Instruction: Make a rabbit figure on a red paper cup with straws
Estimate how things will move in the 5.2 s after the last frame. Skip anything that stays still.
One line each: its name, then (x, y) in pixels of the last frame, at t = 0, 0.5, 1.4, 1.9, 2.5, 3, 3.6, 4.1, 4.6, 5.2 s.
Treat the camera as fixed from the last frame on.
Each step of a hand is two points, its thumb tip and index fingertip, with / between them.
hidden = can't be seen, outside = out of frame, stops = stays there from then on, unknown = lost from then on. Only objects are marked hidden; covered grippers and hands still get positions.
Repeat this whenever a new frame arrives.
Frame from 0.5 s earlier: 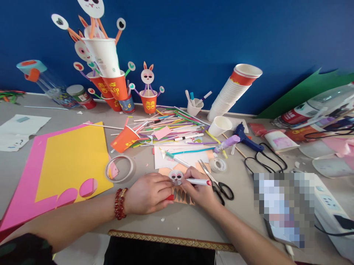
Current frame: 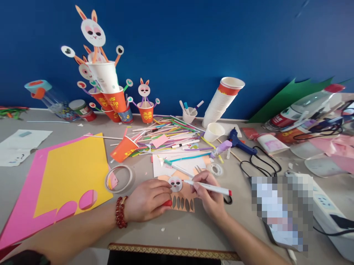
white marker with red end: (211, 188) (199, 188) (196, 189) (196, 189) (196, 189) (198, 188) (196, 189) (206, 189) (200, 204) (195, 215)
red marker cap: (168, 203) (167, 198) (171, 202) (171, 203) (171, 203) (171, 203) (171, 202) (169, 202) (169, 200) (169, 211)
left hand: (170, 207)/(173, 200) (170, 202)/(172, 198) (172, 205)/(174, 198) (172, 206)/(174, 199) (172, 206)/(174, 199) (172, 206)/(173, 200) (173, 206)/(174, 199) (171, 205)/(174, 198) (172, 203)/(174, 198) (179, 226)/(168, 217)
right hand: (196, 181)/(195, 185) (186, 185)/(186, 189) (183, 187)/(183, 192) (183, 186)/(183, 191) (183, 187)/(183, 191) (184, 185)/(186, 191) (184, 185)/(185, 191) (190, 184)/(191, 189) (184, 201)/(185, 204) (197, 212)/(186, 218)

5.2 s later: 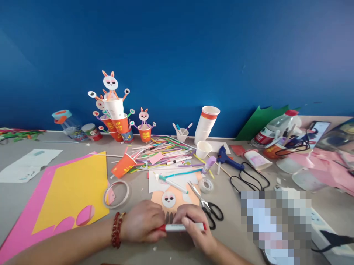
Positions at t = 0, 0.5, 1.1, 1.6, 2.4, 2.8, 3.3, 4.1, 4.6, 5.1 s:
white marker with red end: (184, 227) (199, 219) (188, 160) (184, 164) stops
red marker cap: (162, 227) hidden hidden (173, 164) stops
round paper rabbit face: (169, 199) (169, 199) (169, 199) (170, 201) (166, 199) (165, 171) stops
peach paper sheet with cutouts: (178, 202) (178, 202) (178, 202) (178, 202) (176, 204) (169, 203) (175, 202) (185, 205) (175, 204) (176, 203)
left hand: (168, 236)/(160, 231) (185, 218)/(177, 220) (181, 160)/(176, 162) (167, 206)/(166, 195) (167, 204)/(166, 193) (164, 178)/(166, 168) (158, 225)/(168, 210) (171, 239)/(184, 204) (154, 237)/(166, 198) unknown
right hand: (183, 219)/(175, 229) (195, 204)/(193, 226) (197, 187)/(195, 201) (183, 189)/(185, 198) (180, 191)/(180, 197) (178, 199)/(175, 202) (187, 240)/(175, 219) (180, 256)/(172, 223) (178, 246)/(172, 219) (181, 225)/(184, 196)

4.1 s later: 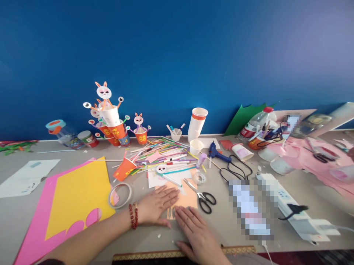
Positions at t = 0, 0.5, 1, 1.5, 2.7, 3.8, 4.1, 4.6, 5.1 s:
peach paper sheet with cutouts: (183, 198) (174, 198) (175, 197) (171, 196) (175, 197) stops
left hand: (172, 227)/(181, 197) (158, 228)/(166, 194) unknown
right hand: (181, 239)/(172, 214) (179, 232)/(172, 211) (180, 215)/(182, 190) (177, 220)/(178, 193) (188, 209)/(187, 186) (204, 195)/(200, 189) (191, 189)/(185, 181) (186, 184)/(175, 183) (197, 195)/(193, 199)

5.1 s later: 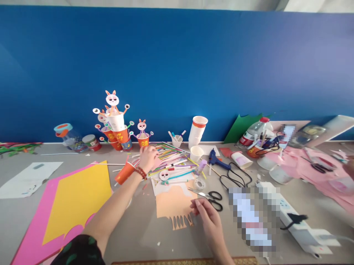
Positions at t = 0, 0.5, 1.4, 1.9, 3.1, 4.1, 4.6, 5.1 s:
peach paper sheet with cutouts: (175, 205) (178, 204) (173, 201) (173, 201) (173, 201) (171, 195) (171, 191) (171, 192)
black gel pen: hidden hidden (191, 213) (188, 226) (191, 199) (187, 212) stops
black pen cap: hidden hidden (172, 214) (164, 236) hidden hidden hidden hidden
left hand: (158, 155)/(159, 156) (156, 152)/(154, 148) (172, 210)/(170, 222) (167, 224)/(168, 238) (154, 175)/(157, 171) (157, 221)/(166, 217) (158, 219)/(165, 216) (158, 218)/(165, 217)
right hand: (198, 201)/(194, 205) (203, 207)/(198, 208) (181, 201)/(176, 215) (178, 214)/(173, 233) (204, 190)/(188, 193) (176, 210)/(177, 212) (176, 210)/(173, 210) (175, 210)/(174, 213)

